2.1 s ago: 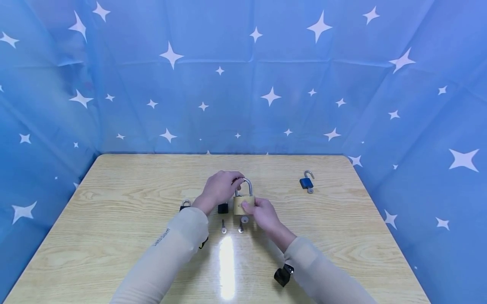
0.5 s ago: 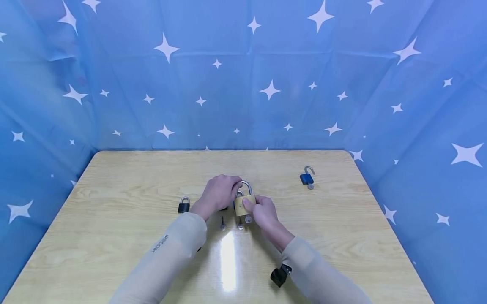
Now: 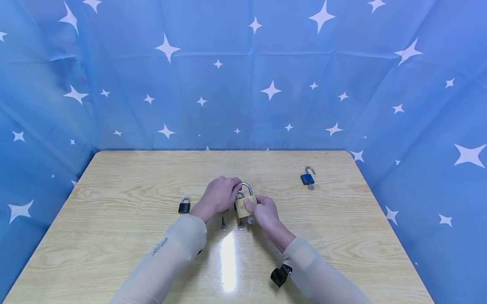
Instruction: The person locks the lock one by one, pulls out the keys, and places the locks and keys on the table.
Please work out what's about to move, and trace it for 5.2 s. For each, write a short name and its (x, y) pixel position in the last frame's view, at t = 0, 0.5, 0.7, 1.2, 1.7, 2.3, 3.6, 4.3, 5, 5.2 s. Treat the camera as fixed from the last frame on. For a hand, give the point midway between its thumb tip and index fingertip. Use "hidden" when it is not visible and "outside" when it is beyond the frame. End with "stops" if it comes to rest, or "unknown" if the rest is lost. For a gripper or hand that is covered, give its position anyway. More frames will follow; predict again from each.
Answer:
large brass padlock: (246, 202) (247, 200) (247, 200) (246, 199) (249, 194) (247, 194) (246, 196) (245, 196) (247, 192) (247, 191)
left hand: (247, 188) (250, 186) (250, 186) (249, 180) (246, 210) (254, 212) (254, 215) (252, 217) (253, 223) (257, 224)
right hand: (250, 201) (251, 199) (250, 201) (250, 200) (255, 195) (253, 195) (252, 196) (251, 197) (253, 193) (255, 191)

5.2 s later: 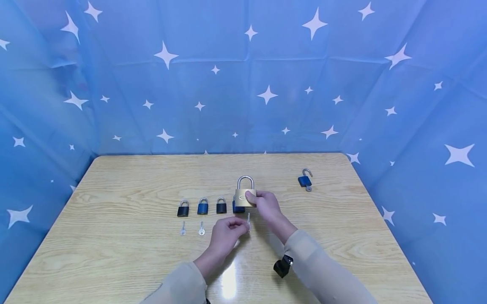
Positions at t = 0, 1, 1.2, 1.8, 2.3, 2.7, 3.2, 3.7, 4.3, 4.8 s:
large brass padlock: (245, 193) (258, 199) stops
silver key for brass padlock: (248, 220) (252, 227) (252, 228) (253, 226) (255, 227) (258, 225) (261, 226) stops
left hand: (255, 226) (258, 232) (258, 232) (259, 232) (262, 232) (264, 231) (268, 230) (268, 230) (265, 229) (252, 219)
right hand: (253, 193) (266, 199) (266, 200) (269, 204) (269, 205) (270, 204) (279, 199) (290, 199) (294, 198) (308, 189)

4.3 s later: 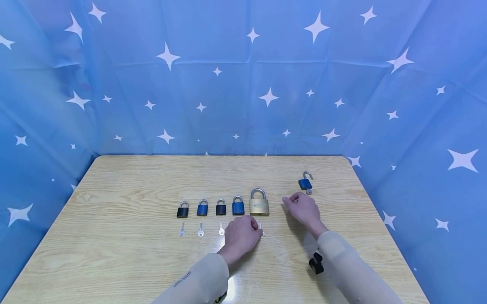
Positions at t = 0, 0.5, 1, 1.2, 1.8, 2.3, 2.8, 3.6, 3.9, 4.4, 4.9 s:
blue padlock: (305, 182) (305, 182) (305, 182) (305, 181) (305, 179) (303, 179) (286, 181) (252, 202) (248, 205) (242, 207) (244, 207)
silver key for blue padlock: (309, 192) hidden hidden hidden hidden hidden hidden (255, 216) (250, 220) stops
left hand: (265, 232) (251, 221) (233, 218) (230, 217) (228, 219) (229, 218) (231, 214) (248, 187) (254, 189) (254, 192) (250, 193)
right hand: (294, 200) (308, 191) (316, 182) (313, 186) (312, 186) (307, 185) (291, 183) (255, 204) (250, 208) stops

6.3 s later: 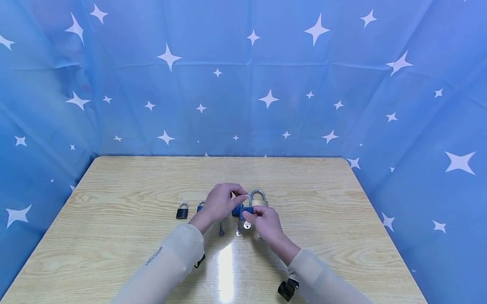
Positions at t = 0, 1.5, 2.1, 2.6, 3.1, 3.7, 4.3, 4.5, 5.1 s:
blue padlock: (247, 210) (245, 211) (244, 208) (243, 209) (243, 209) (243, 207) (245, 202) (251, 200) (270, 198)
silver key for blue padlock: (247, 225) (245, 225) (244, 221) (244, 223) (244, 224) (244, 222) (247, 226) (250, 230) (270, 230)
left hand: (253, 198) (245, 199) (249, 225) (249, 222) (250, 223) (250, 222) (253, 230) (257, 232) (277, 234)
right hand: (250, 216) (249, 215) (249, 213) (248, 212) (248, 212) (248, 207) (254, 200) (260, 198) (278, 197)

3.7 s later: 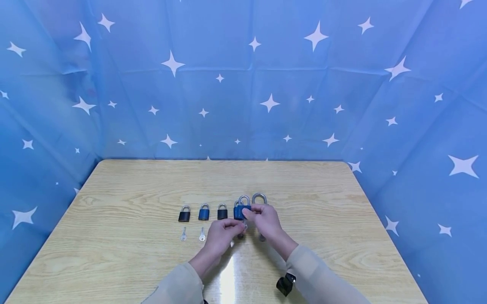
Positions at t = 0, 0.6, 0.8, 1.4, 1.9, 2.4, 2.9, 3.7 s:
blue padlock: (244, 209) (246, 204) (252, 203) (271, 200) (284, 205) (283, 207) stops
silver key for blue padlock: (245, 225) (248, 229) (251, 233) (271, 233) (274, 235) (278, 235) (281, 232) (285, 231)
left hand: (251, 225) (254, 233) (258, 235) (278, 236) (281, 240) (284, 242) (289, 239) (291, 237)
right hand: (250, 209) (255, 203) (261, 201) (279, 200) (293, 207) (290, 208) (293, 210) (296, 208)

